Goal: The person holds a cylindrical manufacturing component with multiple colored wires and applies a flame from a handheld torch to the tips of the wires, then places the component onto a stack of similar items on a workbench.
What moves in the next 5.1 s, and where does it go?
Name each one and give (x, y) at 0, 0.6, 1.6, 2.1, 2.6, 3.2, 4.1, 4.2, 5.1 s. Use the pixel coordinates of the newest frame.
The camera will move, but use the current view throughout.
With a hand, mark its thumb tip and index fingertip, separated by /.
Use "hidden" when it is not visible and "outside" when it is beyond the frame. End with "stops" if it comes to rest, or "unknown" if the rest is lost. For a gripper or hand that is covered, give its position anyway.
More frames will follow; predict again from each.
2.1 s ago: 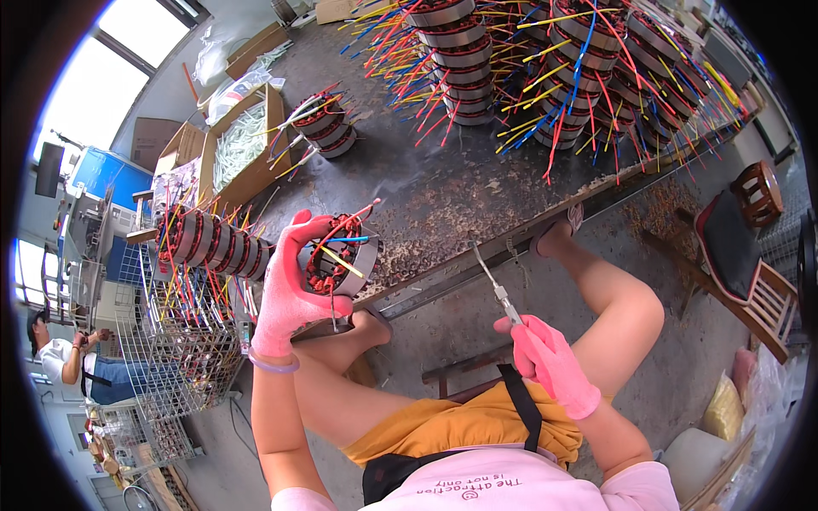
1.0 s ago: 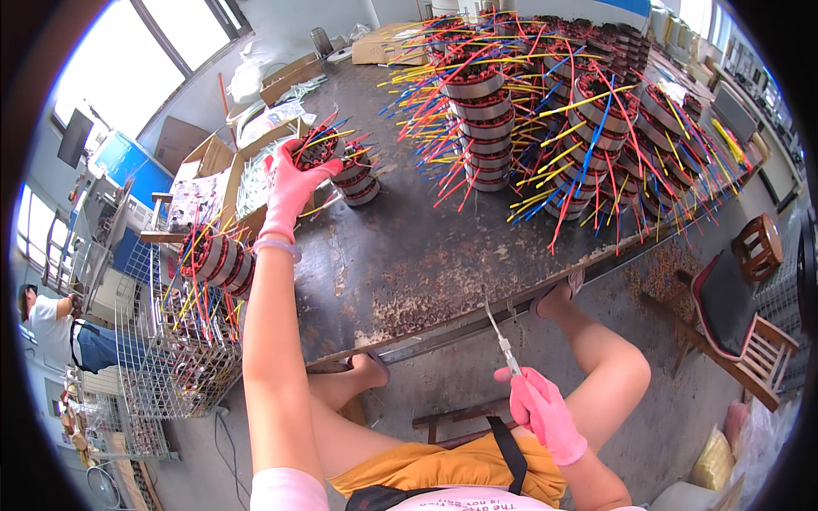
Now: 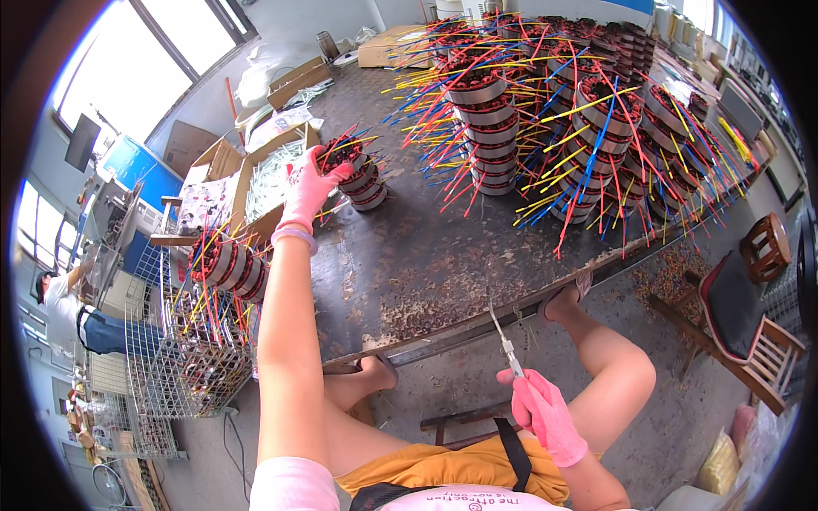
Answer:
motor stator with colored wires: (210, 257) (210, 257) (296, 271) (371, 311) stops
slim handheld gas torch: (509, 350) (510, 348) (489, 353) (469, 378) (461, 384) stops
left hand: (350, 167)/(323, 148) (319, 140)/(313, 133) (327, 302)/(279, 227) (376, 341)/(362, 277) (382, 337)/(361, 277) (373, 336)/(360, 278) stops
right hand: (518, 381)/(502, 378) (521, 379)/(503, 378) (500, 384)/(488, 381) (480, 403)/(471, 407) (471, 411)/(461, 413) stops

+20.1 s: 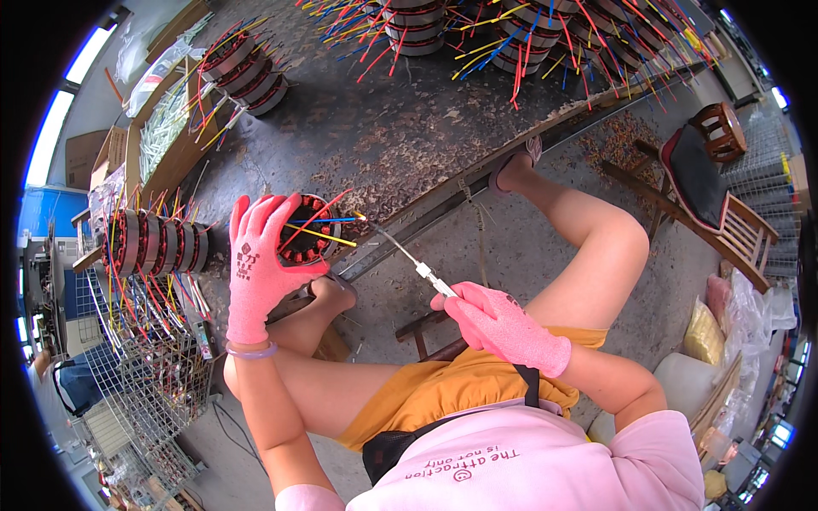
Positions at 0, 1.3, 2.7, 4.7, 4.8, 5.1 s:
left hand: (315, 265)/(296, 197) (311, 269)/(302, 198) (321, 267)/(311, 189) (316, 274)/(301, 194) stops

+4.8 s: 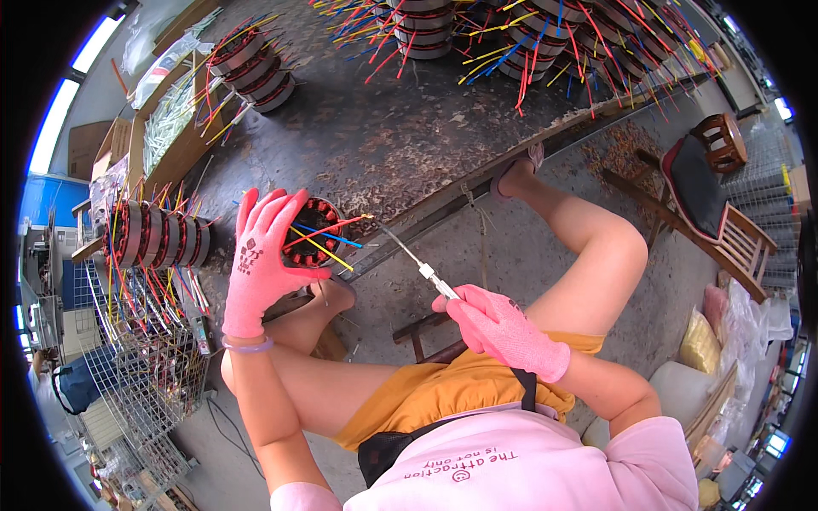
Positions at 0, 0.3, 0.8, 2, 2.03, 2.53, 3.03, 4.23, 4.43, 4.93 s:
motor stator with colored wires: (307, 233) (307, 232) (306, 232) (304, 232) (305, 232) (305, 232) (305, 232) (197, 79) (198, 38) (222, 43)
slim handheld gas torch: (428, 272) (429, 273) (428, 274) (428, 273) (428, 273) (425, 273) (425, 273) (471, 241) (483, 231) (485, 225)
right hand: (453, 304)/(438, 309) (454, 306)/(439, 310) (453, 306)/(440, 314) (451, 306)/(440, 312) (452, 305)/(439, 311) (450, 307)/(440, 315) (449, 307)/(440, 316) (496, 274)/(473, 279) (507, 268)/(483, 271) (508, 261)/(485, 264)

